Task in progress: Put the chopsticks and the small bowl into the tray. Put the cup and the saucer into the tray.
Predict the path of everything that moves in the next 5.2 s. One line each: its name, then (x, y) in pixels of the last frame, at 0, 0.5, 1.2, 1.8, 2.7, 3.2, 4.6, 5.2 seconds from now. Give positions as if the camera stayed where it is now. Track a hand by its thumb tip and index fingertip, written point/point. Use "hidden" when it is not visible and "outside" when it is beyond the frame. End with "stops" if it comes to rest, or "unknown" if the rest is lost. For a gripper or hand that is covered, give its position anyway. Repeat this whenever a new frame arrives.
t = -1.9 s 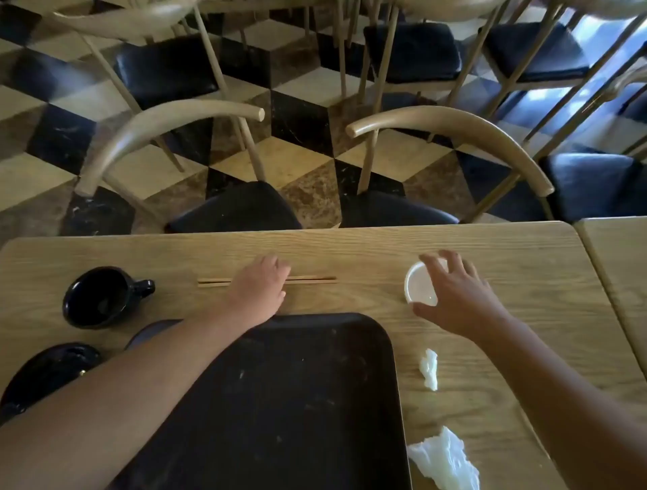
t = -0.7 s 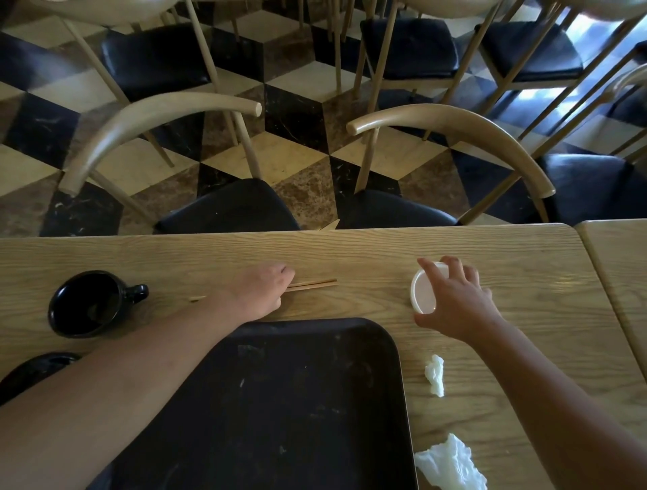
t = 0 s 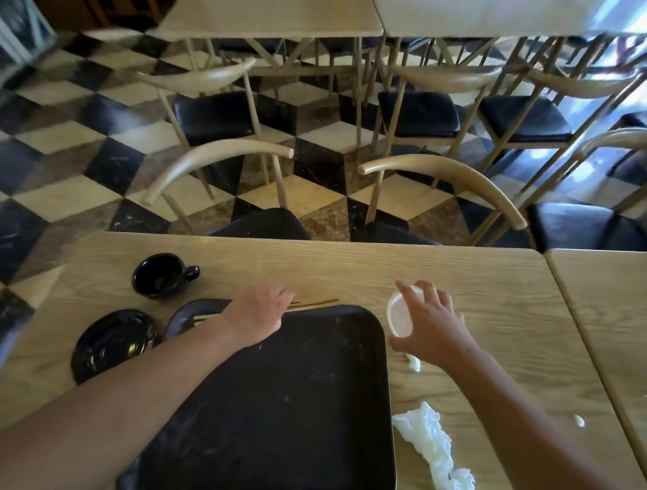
pair of wooden chopsticks: (267, 309) (253, 350) (258, 332) (257, 318) (263, 314) stops
small white bowl: (409, 312) (376, 346) (351, 356) (351, 344) (355, 333) (355, 336) (360, 340) (360, 340)
left hand: (271, 318)/(277, 311) (259, 357)/(272, 341) (262, 339)/(278, 328) (254, 336)/(270, 317) (257, 332)/(274, 317) (261, 328)/(275, 313) (39, 455)/(33, 464) (62, 373)/(67, 364)
right hand: (385, 341)/(398, 277) (349, 374)/(365, 308) (322, 377)/(345, 320) (323, 365)/(344, 309) (326, 356)/(349, 300) (325, 361)/(350, 302) (234, 413)/(241, 407) (205, 284)/(202, 283)

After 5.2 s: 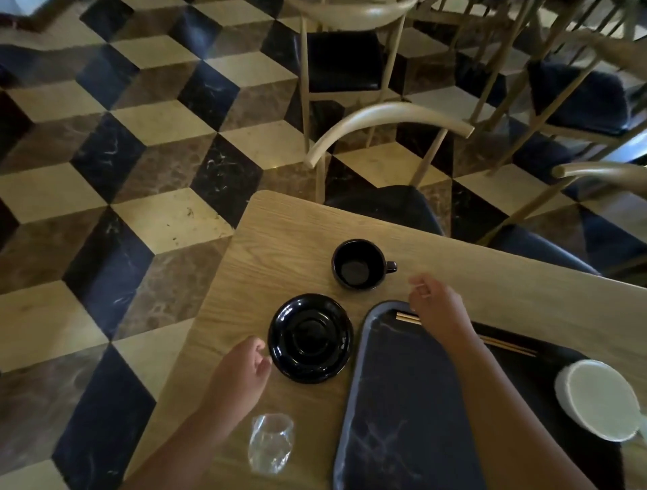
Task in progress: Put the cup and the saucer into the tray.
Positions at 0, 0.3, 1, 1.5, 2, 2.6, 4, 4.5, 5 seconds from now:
black cup with handle: (359, 265) (359, 264) (352, 264) (420, 304) (480, 369) (451, 389) (425, 377) (423, 376) (426, 372)
black saucer: (310, 337) (310, 338) (312, 340) (322, 358) (400, 401) (407, 385) (410, 379) (411, 379) (419, 377)
left hand: (270, 355)/(267, 343) (277, 349)/(271, 332) (280, 349)/(284, 341) (290, 378)/(294, 366) (369, 417)/(370, 406) (383, 396)/(380, 394) (382, 392)/(366, 369) (381, 391)/(376, 381) (380, 394)/(376, 389)
right hand: (415, 289)/(407, 284) (390, 267)/(382, 260) (379, 278)/(376, 291) (446, 321)/(444, 342) (507, 386)/(505, 410) (486, 404)/(476, 421) (458, 390)/(461, 409) (458, 388)/(459, 406) (475, 402)/(465, 384)

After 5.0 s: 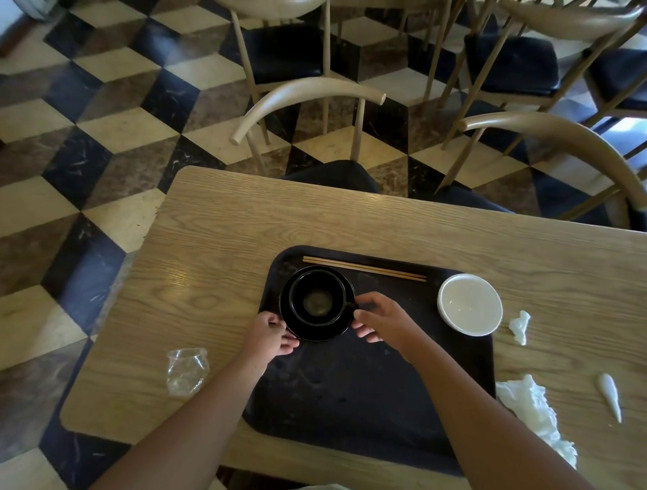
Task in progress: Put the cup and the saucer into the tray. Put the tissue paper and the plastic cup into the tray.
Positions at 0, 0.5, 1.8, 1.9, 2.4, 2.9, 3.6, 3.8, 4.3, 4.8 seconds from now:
clear plastic cup: (187, 371) (187, 371) (195, 387) (197, 386) (231, 366) (250, 367) (269, 361) (270, 361) (277, 366) (279, 369)
long crumpled white tissue: (529, 406) (529, 406) (527, 404) (526, 404) (529, 407) (511, 400) (509, 327) (511, 325) (466, 363) (445, 379)
small twisted white tissue: (520, 327) (520, 327) (520, 327) (520, 327) (520, 327) (520, 327) (509, 323) (513, 326) (486, 336) (458, 347)
balled-up white tissue: (565, 453) (565, 453) (543, 457) (543, 460) hidden hidden hidden hidden hidden hidden
left hand: (283, 323)/(283, 321) (248, 368)/(256, 364) (213, 399)/(185, 373) (214, 399)/(184, 372) (250, 375)/(219, 347) (271, 375)/(243, 344) (288, 370)/(265, 338) (289, 370)/(266, 337) (293, 378)/(270, 343) (295, 383)/(268, 338)
right hand: (356, 315)/(353, 304) (403, 384)/(400, 378) (530, 468)/(558, 444) (529, 471)/(551, 453) (549, 445)/(569, 423) (504, 409)/(509, 397) (507, 335)/(513, 313) (511, 338)/(515, 326) (464, 366)/(466, 354) (439, 398)/(469, 350)

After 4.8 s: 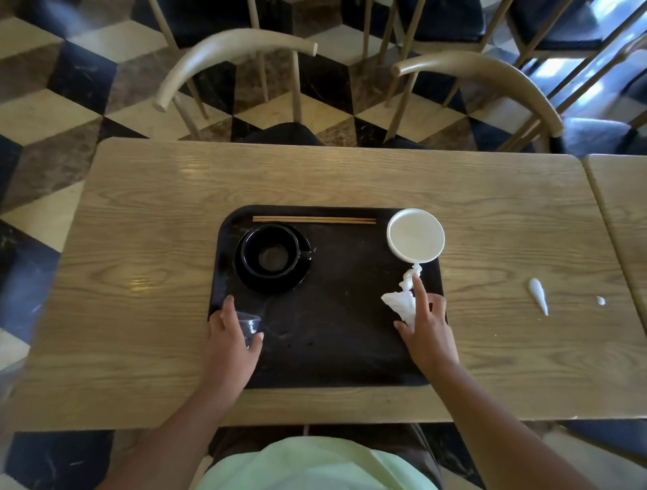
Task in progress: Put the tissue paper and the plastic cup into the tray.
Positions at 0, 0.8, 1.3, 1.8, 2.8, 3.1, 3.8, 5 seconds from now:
long crumpled white tissue: (401, 306) (398, 315) (391, 312) (397, 309) (545, 246) (529, 280) (528, 327) (547, 310)
left hand: (262, 337)/(227, 299) (259, 344)/(228, 305) (346, 339)/(326, 315) (385, 323)/(368, 292) (407, 306)/(377, 278) stops
right hand: (398, 325)/(419, 276) (407, 341)/(430, 316) (404, 324)/(400, 293) (410, 316)/(401, 299) (559, 255)/(550, 244) (544, 293)/(532, 273) (551, 332)/(536, 323) (565, 315)/(553, 308)

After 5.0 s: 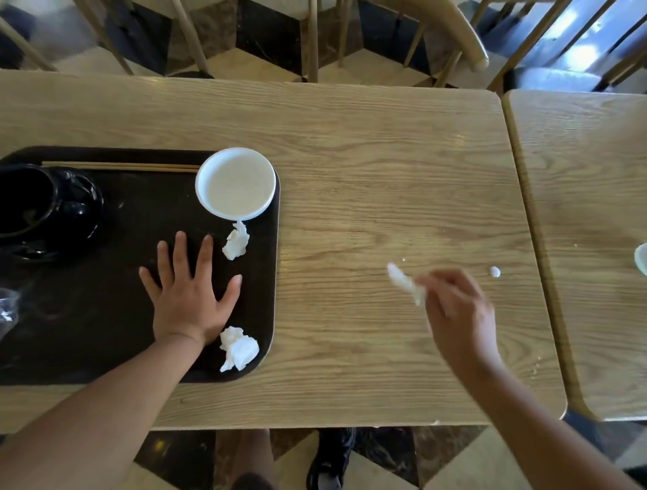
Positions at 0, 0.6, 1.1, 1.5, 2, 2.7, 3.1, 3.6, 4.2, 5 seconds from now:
long crumpled white tissue: (407, 284) (371, 401) (500, 246) (478, 265) (462, 421) (502, 378) (407, 440) (314, 350) (231, 281) (220, 284)
left hand: (235, 277)/(206, 242) (235, 277)/(205, 242) (234, 277)/(205, 242) (234, 277)/(204, 242) (233, 275)/(204, 242) (234, 276)/(204, 242) (236, 278)/(205, 243) (205, 302)/(199, 259) (148, 329)/(150, 283) (121, 317)/(130, 286)
right hand: (430, 291)/(416, 281) (385, 411)/(374, 392) (527, 262)/(511, 249) (504, 277)/(489, 269) (493, 427)/(474, 420) (525, 403)/(508, 390) (430, 461)/(413, 449) (339, 361)/(312, 348) (245, 294)/(227, 283) (225, 299)/(214, 270)

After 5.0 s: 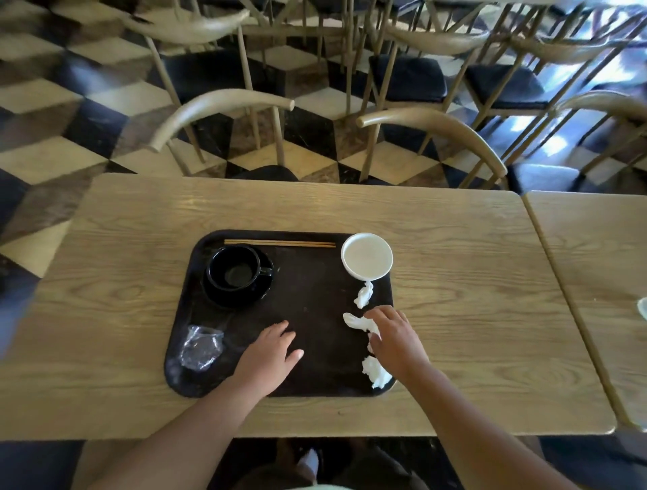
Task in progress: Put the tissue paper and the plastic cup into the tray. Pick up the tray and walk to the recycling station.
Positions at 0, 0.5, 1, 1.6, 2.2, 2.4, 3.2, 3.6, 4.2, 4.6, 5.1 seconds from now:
dark plastic tray: (282, 311) (282, 311) (282, 311) (289, 312) (288, 312) (290, 309) (295, 312) (217, 359) outside outside outside
left hand: (301, 347)/(294, 326) (238, 357)/(237, 353) (164, 308)/(151, 301) (187, 298)/(187, 306) (182, 296)/(178, 314) (174, 289)/(170, 308) (94, 289)/(95, 319) outside outside unknown
right hand: (376, 333)/(364, 314) (406, 340)/(394, 332) (404, 322)/(410, 312) (390, 305)/(389, 306) (390, 303)/(395, 309) (399, 295)/(405, 304) (452, 250)/(466, 271) (372, 247)/(387, 265) (80, 308)/(98, 323) outside outside

